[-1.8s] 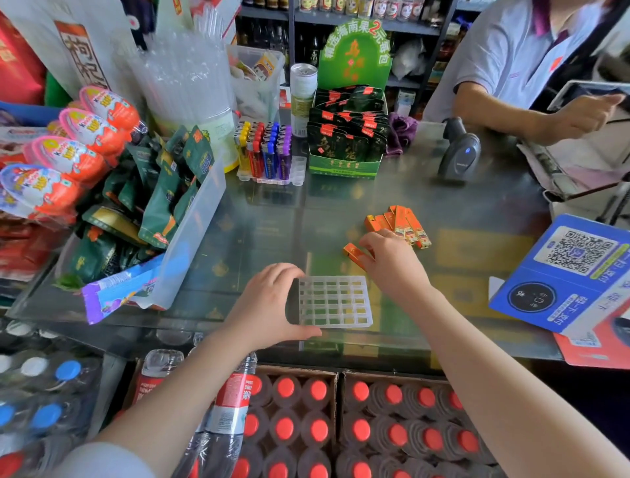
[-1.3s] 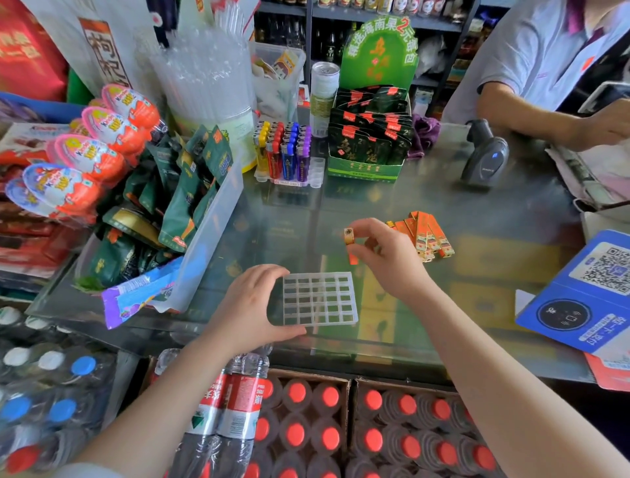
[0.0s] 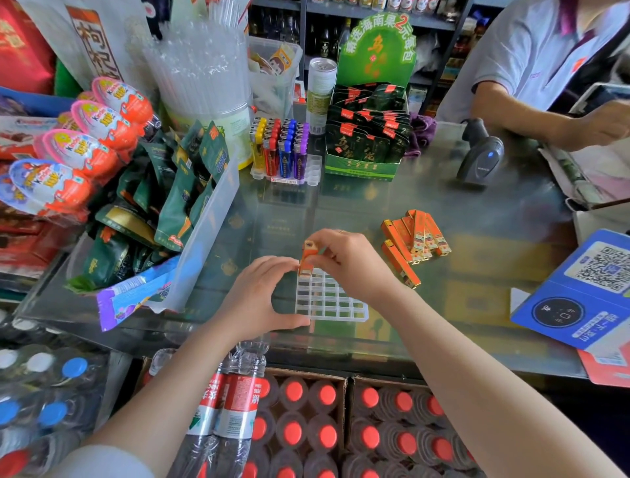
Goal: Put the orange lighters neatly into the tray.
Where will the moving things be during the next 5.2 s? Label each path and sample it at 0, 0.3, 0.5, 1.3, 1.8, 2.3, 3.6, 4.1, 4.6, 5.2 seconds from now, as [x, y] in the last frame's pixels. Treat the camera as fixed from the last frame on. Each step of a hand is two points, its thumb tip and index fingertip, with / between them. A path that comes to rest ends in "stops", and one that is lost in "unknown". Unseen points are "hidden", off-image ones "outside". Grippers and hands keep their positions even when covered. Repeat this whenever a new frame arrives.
transparent plastic grid tray: [332, 296] [332, 296] [332, 293] [332, 294] [328, 294] [329, 294] [346, 285] [346, 285] [328, 294] [328, 294]
orange lighter: [401, 263] [401, 263] [393, 261] [358, 253] [318, 264] [304, 274] [307, 264] stops
orange lighter: [419, 233] [419, 233] [419, 233] [419, 233] [419, 233] [419, 233] [424, 227] [386, 213] [334, 254] [340, 256]
left hand: [310, 316]/[302, 261] [311, 317]/[303, 261] [312, 317]/[301, 261] [312, 317]/[300, 262] [311, 316]/[300, 262] [312, 315]/[303, 263] [328, 309]/[316, 257] [328, 309]/[316, 257] [311, 319]/[301, 265] [310, 318]/[299, 266]
right hand: [306, 254]/[306, 249] [309, 265]/[313, 255] [381, 250]/[384, 243] [361, 240]/[347, 246] [316, 267]/[316, 258] [301, 277]/[309, 264] [422, 230]/[433, 226] [380, 227]/[382, 219] [328, 262]/[322, 254] [334, 258]/[336, 248]

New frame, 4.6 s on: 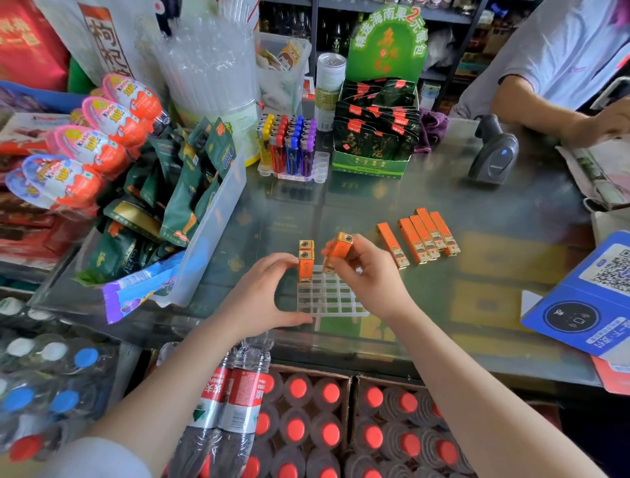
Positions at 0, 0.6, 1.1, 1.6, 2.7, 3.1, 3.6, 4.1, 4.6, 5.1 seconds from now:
transparent plastic grid tray: [332, 292] [333, 292] [332, 292] [334, 291] [336, 286] [334, 286] [334, 286] [335, 285] [339, 283] [348, 279]
orange lighter: [338, 252] [346, 253] [327, 250] [328, 242] stops
orange lighter: [392, 244] [392, 244] [392, 244] [392, 244] [345, 257] [332, 257] [324, 262] [325, 255] [330, 256] [330, 256]
orange lighter: [412, 239] [412, 239] [412, 239] [412, 239] [412, 239] [412, 239] [412, 239] [412, 239] [412, 239] [409, 225]
left hand: [314, 317]/[305, 262] [313, 316]/[304, 263] [314, 315]/[303, 262] [314, 318]/[305, 261] [318, 311]/[302, 259] [317, 310]/[303, 258] [317, 308]/[306, 258] [316, 306]/[303, 256] [321, 306]/[309, 252] [329, 301]/[316, 247]
right hand: [332, 260]/[327, 252] [339, 256]/[342, 246] [315, 260]/[327, 260] [358, 255]/[343, 238] [342, 243]/[341, 248] [329, 259]/[334, 244] [317, 267]/[332, 254] [318, 261]/[329, 258] [393, 245]/[402, 238] [416, 238]/[417, 232]

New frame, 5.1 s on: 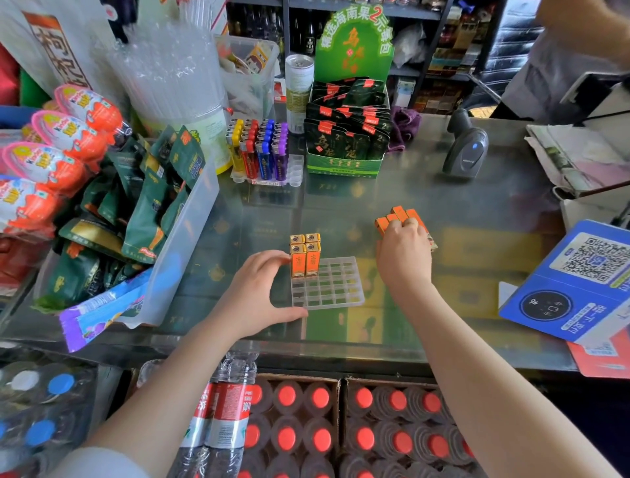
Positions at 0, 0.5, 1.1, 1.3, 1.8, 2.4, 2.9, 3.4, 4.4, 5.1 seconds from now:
transparent plastic grid tray: [327, 284] [319, 291] [316, 292] [315, 294] [315, 294] [317, 292] [332, 284] [326, 294] [320, 296] [320, 297]
orange lighter: [384, 226] [340, 230] [291, 282] [279, 296] [273, 287] [297, 271] stops
orange lighter: [394, 219] [394, 219] [394, 219] [394, 219] [394, 219] [394, 219] [394, 229] [353, 244] [328, 276] [310, 283]
left hand: [309, 308]/[294, 253] [303, 317]/[289, 260] [299, 319]/[283, 265] [297, 319]/[284, 264] [299, 315]/[285, 267] [299, 317]/[285, 265] [315, 309]/[301, 257] [307, 325]/[293, 262] stops
right hand: [394, 237]/[395, 231] [343, 239]/[348, 231] [306, 280]/[302, 269] [290, 292]/[288, 275] [279, 279]/[297, 258] [345, 254]/[349, 250] [407, 248]/[407, 238] [359, 248]/[361, 245] [321, 281]/[323, 279] [308, 290]/[317, 284]

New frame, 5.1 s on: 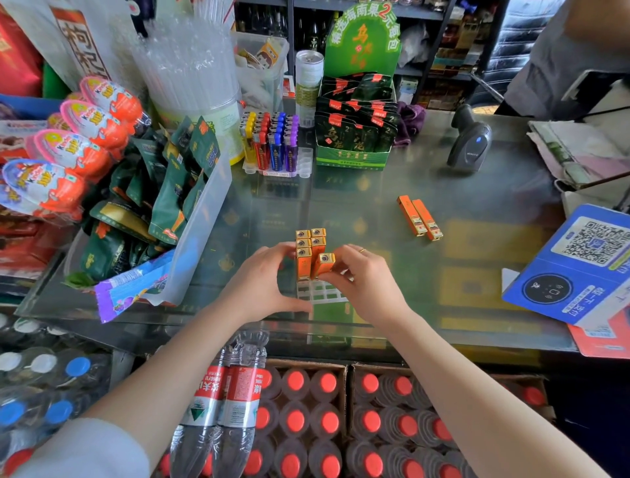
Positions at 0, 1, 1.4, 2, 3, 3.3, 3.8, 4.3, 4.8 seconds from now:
transparent plastic grid tray: [331, 280] [345, 261] [346, 261] [338, 270] stops
orange lighter: [323, 265] [329, 245] stops
orange lighter: [411, 215] [411, 210] [366, 229] [362, 241] [318, 268] [313, 264] stops
orange lighter: [426, 219] [420, 206] [387, 228] hidden [367, 229] [367, 229] [354, 223] [356, 219] [345, 258]
left hand: [316, 307]/[303, 248] [328, 283]/[319, 230] [329, 283]/[325, 236] [321, 293]/[309, 240] stops
right hand: [320, 272]/[328, 267] [410, 224]/[424, 207] [377, 240]/[386, 222] [349, 243]/[344, 226] [323, 257]/[323, 242] [312, 260]/[315, 246] [367, 225]/[355, 219] [356, 220]/[358, 216] [342, 264]/[347, 250]

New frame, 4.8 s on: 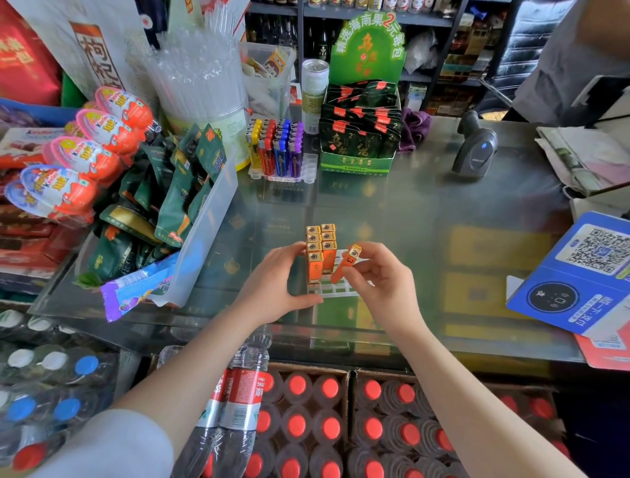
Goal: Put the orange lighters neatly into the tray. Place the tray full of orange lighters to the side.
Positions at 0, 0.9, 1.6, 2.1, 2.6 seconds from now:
transparent plastic grid tray: [341, 274] [340, 274] [338, 271] [314, 247] [281, 193]
orange lighter: [313, 230] [313, 230] [313, 230] [287, 205] [262, 151]
orange lighter: [313, 238] [313, 238] [313, 238] [287, 212] [261, 157]
orange lighter: [328, 229] [328, 229] [328, 229] [301, 204] [274, 152]
orange lighter: [328, 237] [328, 237] [328, 237] [302, 211] [273, 157]
orange lighter: [314, 246] [314, 246] [314, 246] [287, 218] [256, 158]
orange lighter: [329, 255] [329, 255] [329, 255] [301, 217] [269, 159]
orange lighter: [315, 267] [315, 267] [315, 267] [287, 237] [256, 179]
orange lighter: [345, 263] [335, 263] [330, 265] [302, 237] [269, 179]
left hand: [326, 296]/[313, 245] [326, 296]/[312, 245] [325, 295]/[312, 246] [299, 266]/[291, 228] [272, 231]/[265, 206]
right hand: [343, 268]/[347, 255] [325, 267]/[335, 255] [327, 283]/[347, 276] [323, 265]/[327, 243] [286, 208]/[292, 192]

